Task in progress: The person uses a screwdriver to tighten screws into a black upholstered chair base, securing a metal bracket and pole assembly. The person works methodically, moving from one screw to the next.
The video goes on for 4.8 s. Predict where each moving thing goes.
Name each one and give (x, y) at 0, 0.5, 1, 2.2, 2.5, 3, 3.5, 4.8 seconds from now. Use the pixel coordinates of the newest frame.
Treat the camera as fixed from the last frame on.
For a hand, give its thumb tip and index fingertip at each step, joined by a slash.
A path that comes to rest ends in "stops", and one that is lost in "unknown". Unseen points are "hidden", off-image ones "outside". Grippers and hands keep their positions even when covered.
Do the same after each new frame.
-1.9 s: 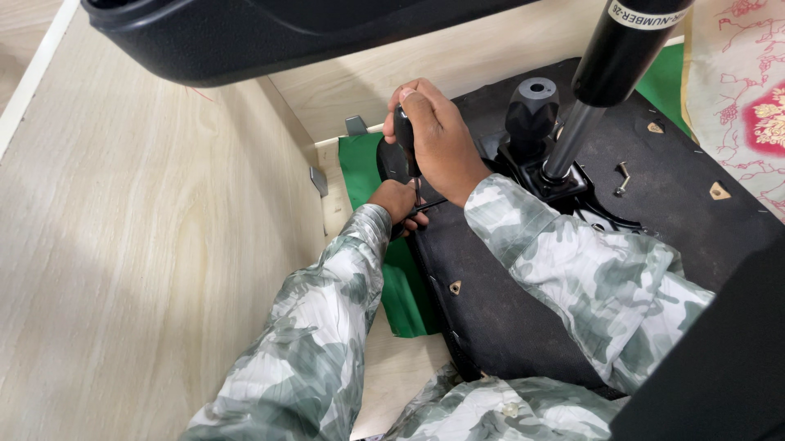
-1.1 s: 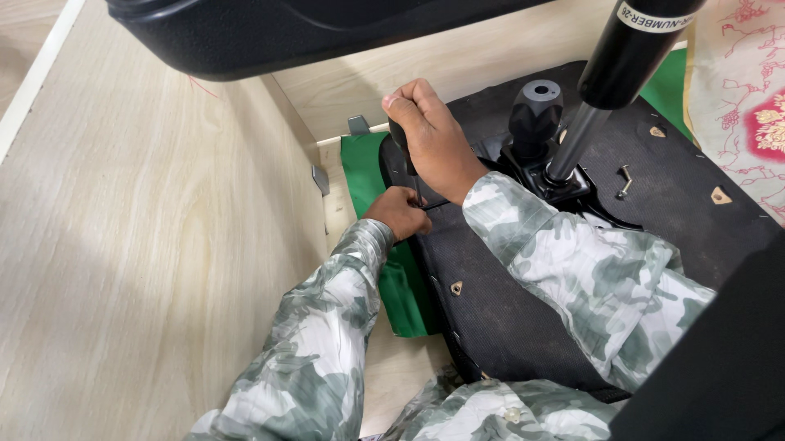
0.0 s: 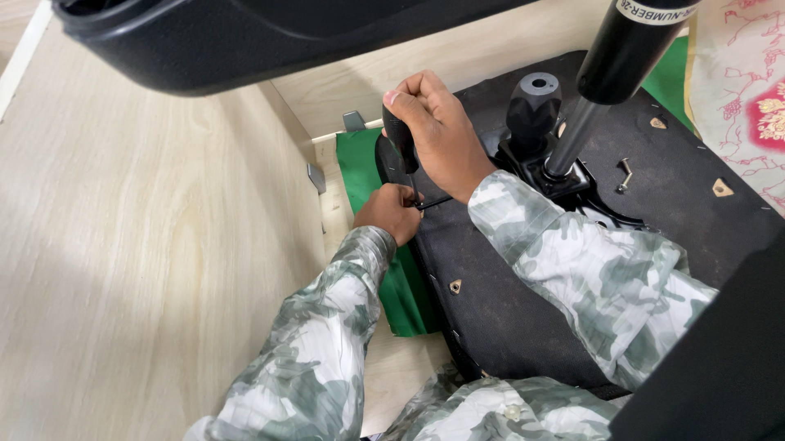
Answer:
right hand: (391, 94)/(391, 105) (401, 81)/(382, 105) (398, 86)/(399, 100) (401, 95)/(384, 119) (411, 83)/(399, 98) (407, 72)/(385, 112) (388, 105)/(382, 118) (406, 96)/(383, 118)

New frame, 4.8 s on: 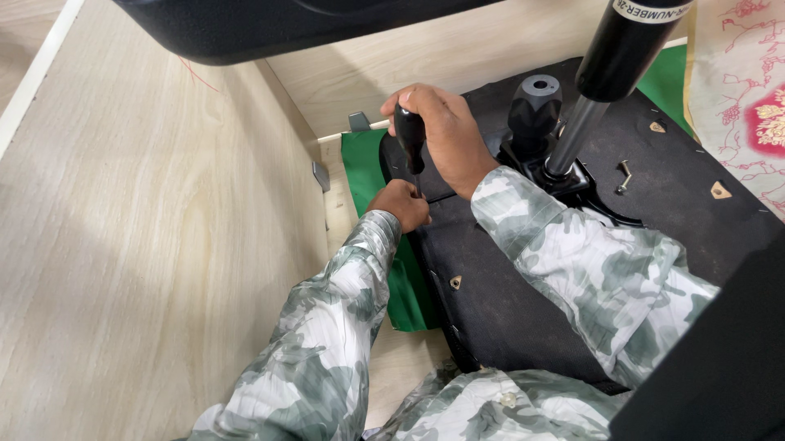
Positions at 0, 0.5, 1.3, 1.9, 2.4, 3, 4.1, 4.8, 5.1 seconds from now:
right hand: (411, 94)/(388, 115) (403, 101)/(388, 113) (413, 88)/(413, 93) (404, 96)/(393, 98) (414, 95)/(399, 99) (411, 88)/(397, 108) (398, 93)/(392, 105) (404, 82)/(394, 108) (396, 94)/(401, 97)

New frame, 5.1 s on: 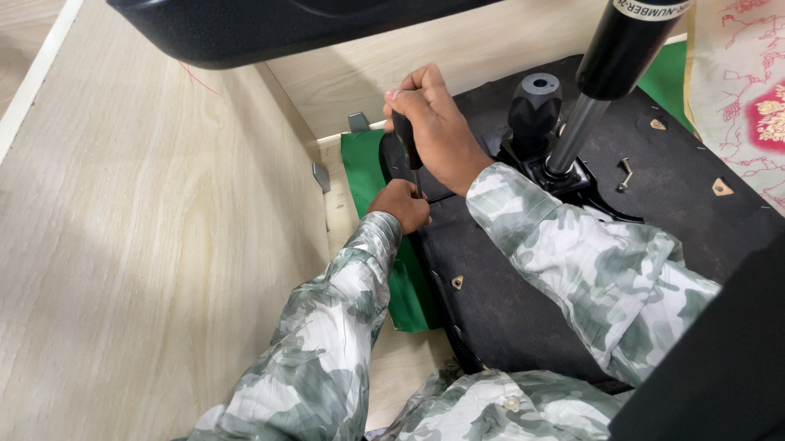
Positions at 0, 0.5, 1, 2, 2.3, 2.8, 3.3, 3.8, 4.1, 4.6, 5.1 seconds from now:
right hand: (396, 93)/(401, 97) (394, 93)/(387, 105) (398, 88)/(382, 110) (385, 107)/(384, 114) (385, 105)/(373, 124) (397, 96)/(382, 118) (403, 85)/(389, 109) (396, 97)/(385, 114) (398, 93)/(386, 113) (402, 94)/(386, 121) (408, 94)/(392, 118)

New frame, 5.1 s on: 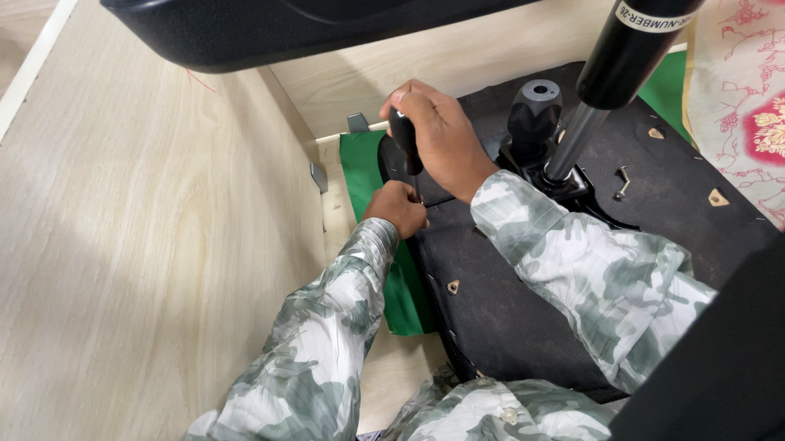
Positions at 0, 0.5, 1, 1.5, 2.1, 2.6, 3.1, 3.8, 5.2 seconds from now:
right hand: (405, 97)/(389, 121) (396, 90)/(389, 108) (394, 103)/(382, 110) (416, 77)/(392, 116) (395, 95)/(388, 107) (400, 96)/(388, 107) (404, 96)/(386, 119) (404, 94)/(384, 119) (390, 112)/(374, 109)

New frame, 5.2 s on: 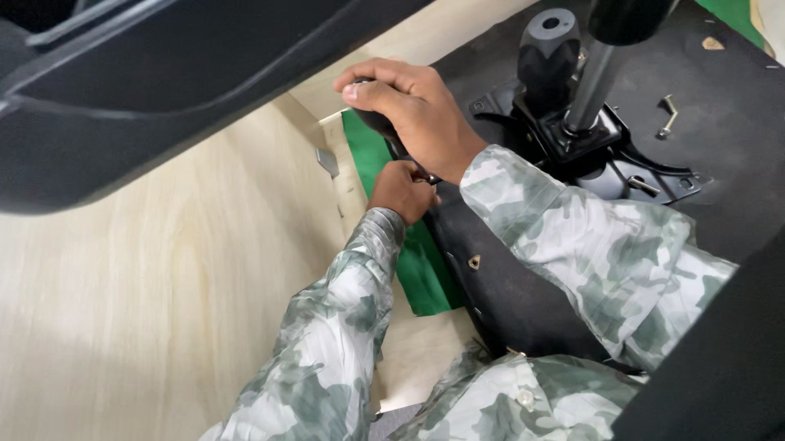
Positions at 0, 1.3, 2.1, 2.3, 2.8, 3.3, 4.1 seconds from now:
black-handled screwdriver: (383, 125) (363, 117) (383, 141) (376, 126) (379, 130) (381, 125) (373, 125)
right hand: (355, 94)/(342, 91) (356, 86)/(345, 105) (353, 105)/(347, 113) (360, 82)/(352, 104) (354, 87)/(355, 92) (365, 74)/(353, 97) (346, 86)/(347, 93)

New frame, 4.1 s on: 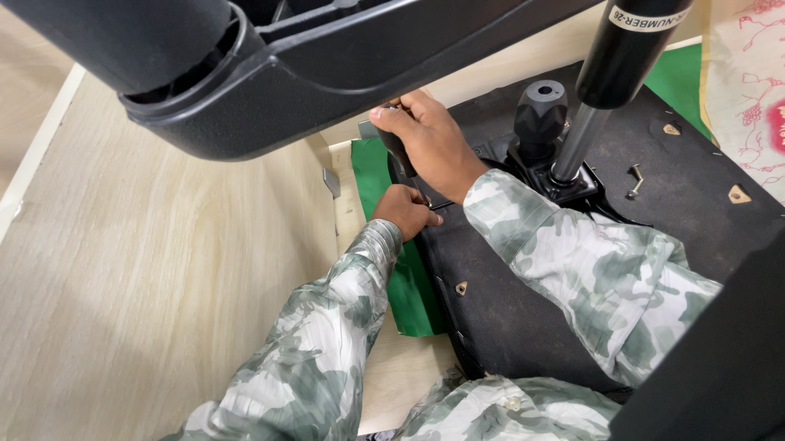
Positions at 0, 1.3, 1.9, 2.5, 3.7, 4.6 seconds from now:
black-handled screwdriver: (396, 148) (410, 140) (421, 134) (431, 129) (476, 117) (470, 190)
left hand: (438, 221)/(427, 214) (438, 221)/(427, 206) (422, 198)/(426, 208) (416, 194)/(422, 201) (426, 195)/(420, 194) (427, 201)/(429, 212)
right hand: (378, 112)/(376, 118) (409, 85)/(395, 122) (394, 130)/(406, 117) (411, 121)/(418, 108) (453, 106)/(484, 93) (464, 212)/(474, 174)

